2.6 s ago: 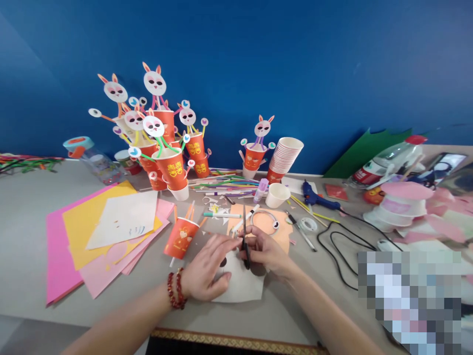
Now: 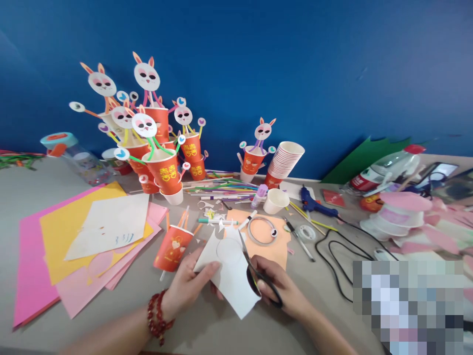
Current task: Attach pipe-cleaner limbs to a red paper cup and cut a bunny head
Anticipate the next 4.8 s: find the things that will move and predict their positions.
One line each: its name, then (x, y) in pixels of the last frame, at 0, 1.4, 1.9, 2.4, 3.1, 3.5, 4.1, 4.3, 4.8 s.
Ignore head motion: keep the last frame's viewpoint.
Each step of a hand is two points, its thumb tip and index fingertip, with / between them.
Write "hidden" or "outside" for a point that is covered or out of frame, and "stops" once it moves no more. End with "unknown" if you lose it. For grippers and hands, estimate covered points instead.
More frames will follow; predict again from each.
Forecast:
white paper with a drawn circle: (230, 270) (229, 270) (229, 270) (227, 273) (226, 273) (224, 274) stops
right hand: (258, 283)/(258, 283) (251, 280)/(259, 280) (251, 279)/(259, 279) (253, 279)/(261, 281) (254, 281)/(262, 281) (254, 282)/(265, 282) stops

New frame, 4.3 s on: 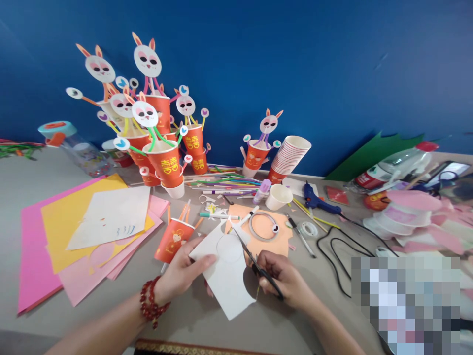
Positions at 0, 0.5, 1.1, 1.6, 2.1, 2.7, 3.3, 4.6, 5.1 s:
white paper with a drawn circle: (224, 270) (223, 270) (222, 272) (223, 277) (222, 280) (221, 280) (220, 280) (215, 280) (214, 280)
right hand: (256, 280)/(270, 277) (255, 280)/(270, 277) (258, 281)/(271, 277) (260, 286)/(272, 279) (262, 289)/(272, 280) (261, 287)/(272, 280) (262, 288)/(274, 279) (260, 290)/(276, 281) (262, 292)/(277, 281)

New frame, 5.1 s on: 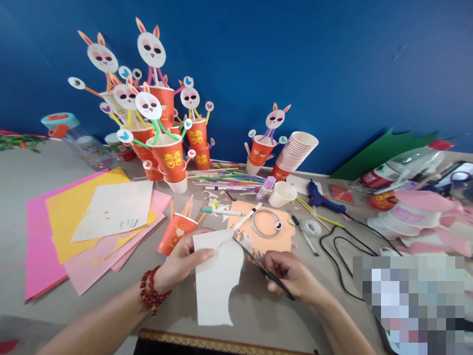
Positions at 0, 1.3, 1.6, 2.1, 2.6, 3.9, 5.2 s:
black-handled scissors: (261, 266) (266, 262) (274, 246) (278, 242) (278, 243) (258, 258) (261, 262)
white paper with a drawn circle: (217, 275) (216, 276) (224, 292) (238, 260) (226, 239) (225, 243) (224, 244)
left hand: (215, 248)/(219, 240) (217, 248)/(220, 241) (233, 269)/(229, 266) (232, 270)/(239, 270) (221, 248)/(222, 249) stops
right hand: (265, 288)/(279, 277) (275, 282)/(274, 274) (261, 264)/(261, 249) (262, 252)/(268, 247) (279, 253)/(274, 254) (258, 275)/(265, 270) (263, 282)/(273, 273)

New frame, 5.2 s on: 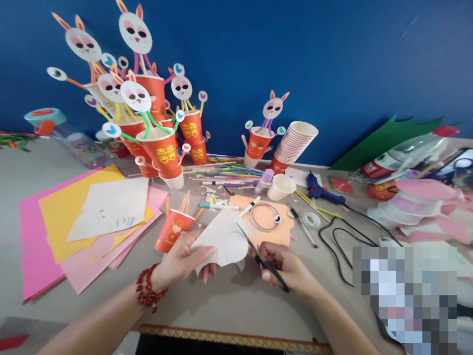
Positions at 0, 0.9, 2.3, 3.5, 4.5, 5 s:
white paper with a drawn circle: (222, 240) (221, 241) (221, 246) (221, 228) (222, 232) (219, 227)
left hand: (216, 246)/(218, 246) (214, 246)/(221, 240) (214, 246)/(222, 237) (217, 241)/(223, 247) (216, 243)/(220, 248) (217, 239)/(222, 255)

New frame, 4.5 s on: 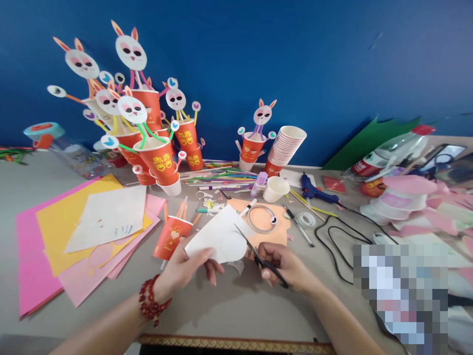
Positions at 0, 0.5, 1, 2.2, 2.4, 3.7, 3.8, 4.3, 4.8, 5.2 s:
white paper with a drawn circle: (219, 236) (215, 230) (218, 233) (218, 234) (218, 234) (224, 243) (224, 244) (222, 247) stops
right hand: (262, 275)/(270, 265) (258, 271)/(262, 264) (256, 270)/(260, 264) (256, 270)/(262, 264) (256, 270)/(262, 264) (264, 281)/(271, 268) (264, 282)/(271, 269) (264, 284)/(272, 270) stops

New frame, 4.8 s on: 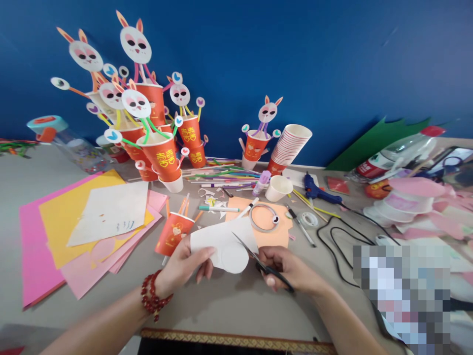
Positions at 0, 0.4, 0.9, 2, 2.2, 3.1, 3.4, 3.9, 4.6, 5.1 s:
left hand: (216, 247)/(221, 248) (217, 250)/(220, 251) (216, 249)/(214, 258) (215, 246)/(213, 245) (211, 243)/(214, 238) (219, 248)/(211, 271) (218, 249)/(210, 270) (217, 248)/(210, 271) stops

